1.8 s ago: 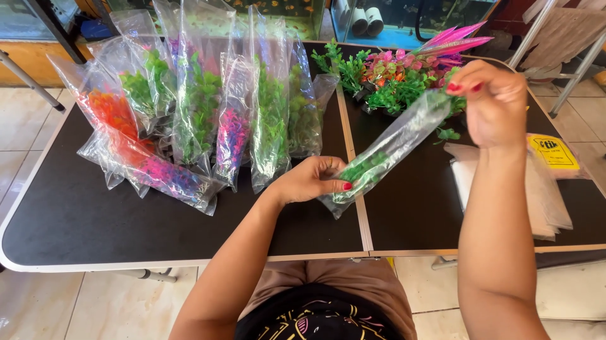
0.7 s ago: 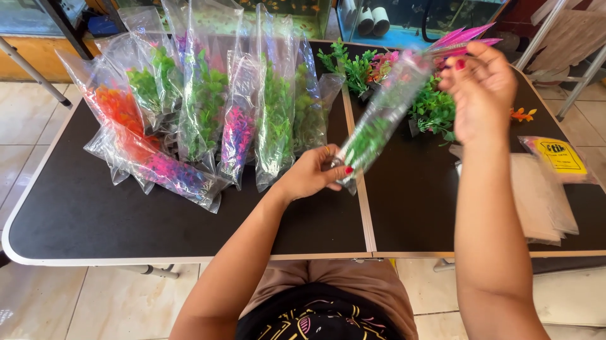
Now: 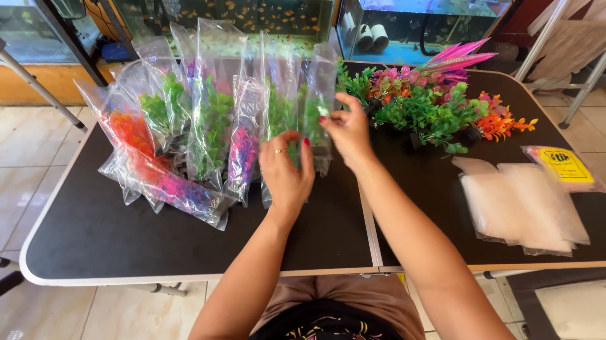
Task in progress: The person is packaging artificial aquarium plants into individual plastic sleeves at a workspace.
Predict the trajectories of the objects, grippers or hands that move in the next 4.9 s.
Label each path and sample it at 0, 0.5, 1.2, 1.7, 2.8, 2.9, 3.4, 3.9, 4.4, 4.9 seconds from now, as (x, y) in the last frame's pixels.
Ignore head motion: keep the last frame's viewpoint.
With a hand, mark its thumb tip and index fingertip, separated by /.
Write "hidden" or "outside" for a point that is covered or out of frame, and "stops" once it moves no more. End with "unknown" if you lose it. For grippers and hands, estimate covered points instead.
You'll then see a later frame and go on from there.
small green plant in clear sleeve: (319, 106) (297, 107) (295, 99) (310, 109) stops
clear plastic sleeve: hidden hidden hidden (563, 200) (543, 199) (558, 194) outside (444, 150) (346, 182) (325, 196)
left hand: (304, 141)/(298, 136) (298, 148)/(286, 121) (303, 150)/(294, 120) (324, 154)/(327, 145) (334, 157)/(337, 156) (334, 158)/(338, 156) (339, 156)/(345, 152) (352, 164)/(361, 152) (331, 149)/(332, 144) (350, 161)/(351, 161)
right hand: (319, 118)/(336, 94) (295, 132)/(301, 108) (309, 124)/(311, 106) (337, 159)/(341, 133) (549, 202)/(551, 202) (552, 203)/(556, 203) outside (445, 137)/(444, 131) (345, 148)/(339, 148) (349, 149)/(350, 162)

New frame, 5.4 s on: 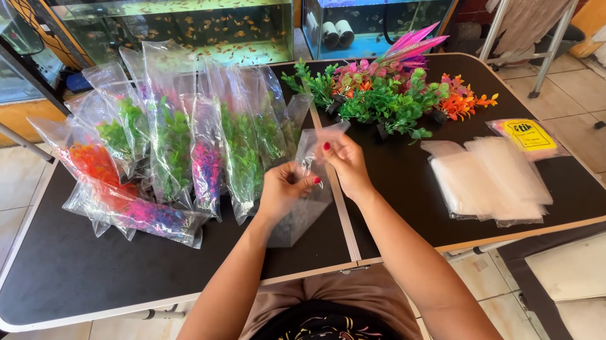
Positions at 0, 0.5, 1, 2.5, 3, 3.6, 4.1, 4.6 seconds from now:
clear plastic sleeve: (303, 187) (296, 173) (321, 138) (323, 216) (313, 221) (299, 224) (297, 222) (294, 227)
green leafy plant with black base: (316, 87) (316, 87) (316, 87) (316, 87) (316, 87) (311, 84) (325, 76) (353, 45)
left hand: (321, 179)/(313, 178) (287, 151)/(291, 156) (318, 173)/(316, 173) (300, 159)/(299, 166) (295, 160)/(297, 161) (302, 161)/(295, 163) (302, 161)/(296, 165) (297, 158)/(293, 169)
right hand: (322, 143)/(318, 135) (303, 189)/(303, 183) (315, 157)/(322, 156) (307, 157)/(311, 169) (304, 159)/(299, 164) (316, 116)/(327, 102) (333, 94)/(340, 94) (347, 88)/(348, 80)

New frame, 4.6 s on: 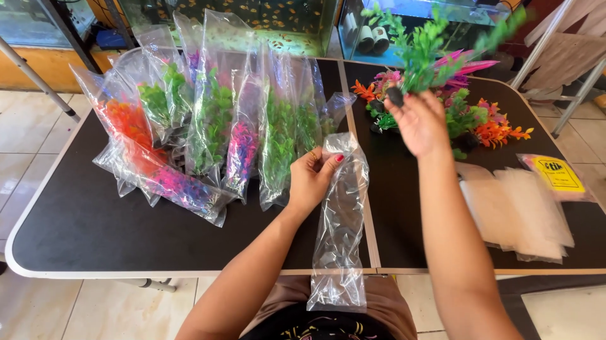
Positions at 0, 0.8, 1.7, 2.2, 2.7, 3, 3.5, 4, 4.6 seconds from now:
clear plastic sleeve: (341, 222) (352, 218) (336, 232) (336, 229) (336, 233) (337, 234) (335, 234) (337, 237) (340, 241)
green leafy plant with black base: (423, 55) (421, 115) (393, 124) (396, 129) (422, 126) (414, 130) (398, 130) (364, 141) (351, 128)
left hand: (343, 156)/(337, 165) (339, 156)/(336, 159) (348, 157)/(337, 158) (348, 158)/(340, 141) (358, 170)/(348, 162) (358, 170)/(347, 162) (358, 172)/(346, 160) (358, 167)/(351, 157) (343, 160)/(336, 159)
right hand: (405, 96)/(409, 88) (391, 141)/(389, 122) (361, 163)/(362, 150) (363, 165)/(363, 150) (381, 146)/(388, 134) (368, 153)/(377, 142) (353, 153)/(363, 139) (343, 155)/(353, 149) (347, 157)/(352, 146)

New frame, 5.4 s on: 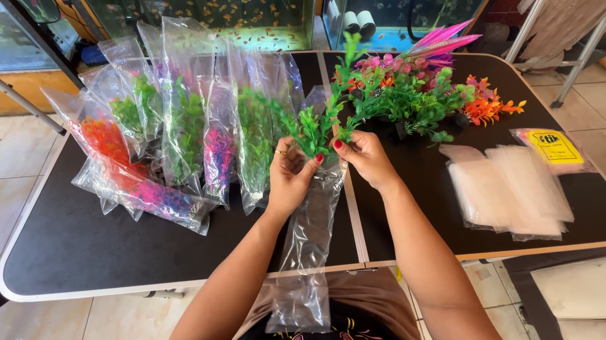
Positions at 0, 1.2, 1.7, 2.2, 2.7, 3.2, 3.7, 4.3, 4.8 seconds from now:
clear plastic sleeve: (308, 238) (325, 238) (315, 242) (314, 240) (327, 246) (308, 228) (330, 234) (337, 234) (314, 228)
green leafy plant with black base: (317, 123) (317, 126) (313, 133) (314, 130) (319, 152) (329, 132) (326, 138) (329, 141) (322, 157)
left hand: (319, 157)/(303, 142) (319, 155)/(309, 160) (311, 151)/(313, 165) (316, 151)/(312, 153) (305, 148)/(303, 155) (318, 154)/(319, 149) (321, 158)/(316, 158) (324, 160)/(320, 157) (318, 159)/(311, 160)
right hand: (331, 143)/(333, 153) (331, 142)/(335, 154) (329, 141)/(331, 153) (334, 136)/(332, 145) (318, 177)/(328, 172) (337, 143)/(336, 143) (334, 143)/(332, 135) (344, 143)/(338, 131) (331, 149)/(334, 163)

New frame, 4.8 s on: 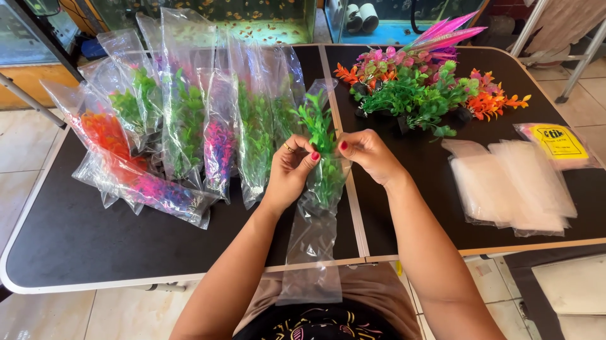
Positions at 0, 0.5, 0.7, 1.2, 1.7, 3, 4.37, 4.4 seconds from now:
clear plastic sleeve: (315, 223) (318, 209) (321, 201) (328, 202) (327, 205) (337, 184) (317, 211) (317, 211)
green leafy plant with black base: (324, 151) (330, 134) (340, 135) (344, 142) (340, 142) (360, 139) (322, 155) (322, 155)
left hand: (319, 153)/(312, 155) (342, 174)/(337, 147) (346, 175)/(339, 166) (349, 201)/(344, 178) (343, 191)/(337, 175) (338, 223)/(336, 212) (305, 143)/(306, 134) (305, 144)/(305, 138)
right hand: (332, 144)/(336, 157) (339, 136)/(342, 140) (355, 125)/(358, 130) (360, 123)/(358, 117) (355, 128)/(358, 102) (372, 106)/(377, 105) (331, 134)/(331, 131) (331, 134)/(331, 132)

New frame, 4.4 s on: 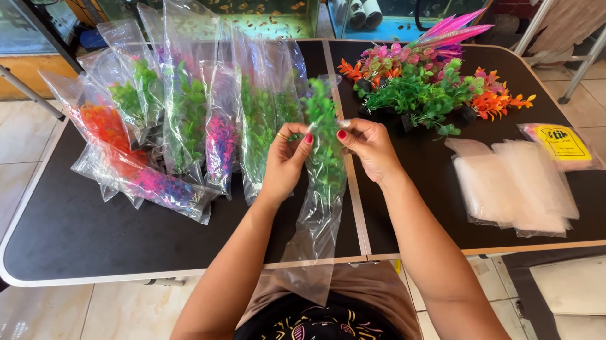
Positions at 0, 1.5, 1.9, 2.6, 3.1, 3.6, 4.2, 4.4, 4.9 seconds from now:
clear plastic sleeve: (320, 208) (324, 221) (332, 223) (341, 185) (347, 172) (362, 155) (384, 117) (380, 119) (369, 144)
green leafy plant with black base: (326, 151) (328, 188) (332, 200) (356, 165) (363, 156) (371, 147) (370, 143) (369, 142) (359, 158)
left hand: (309, 139)/(309, 133) (310, 137)/(305, 140) (311, 138)/(305, 139) (352, 191)/(355, 170) (345, 204)/(343, 185) (338, 215)/(331, 203) (348, 198)/(357, 179) (348, 196)/(358, 176) (331, 202)/(335, 196)
right hand: (336, 130)/(336, 128) (344, 132)/(345, 143) (332, 148)/(324, 144) (374, 122)/(384, 112) (392, 102)/(387, 104) (408, 65)/(400, 64) (405, 13)/(404, 26) (398, 9)/(404, 25) (435, 37)/(425, 40)

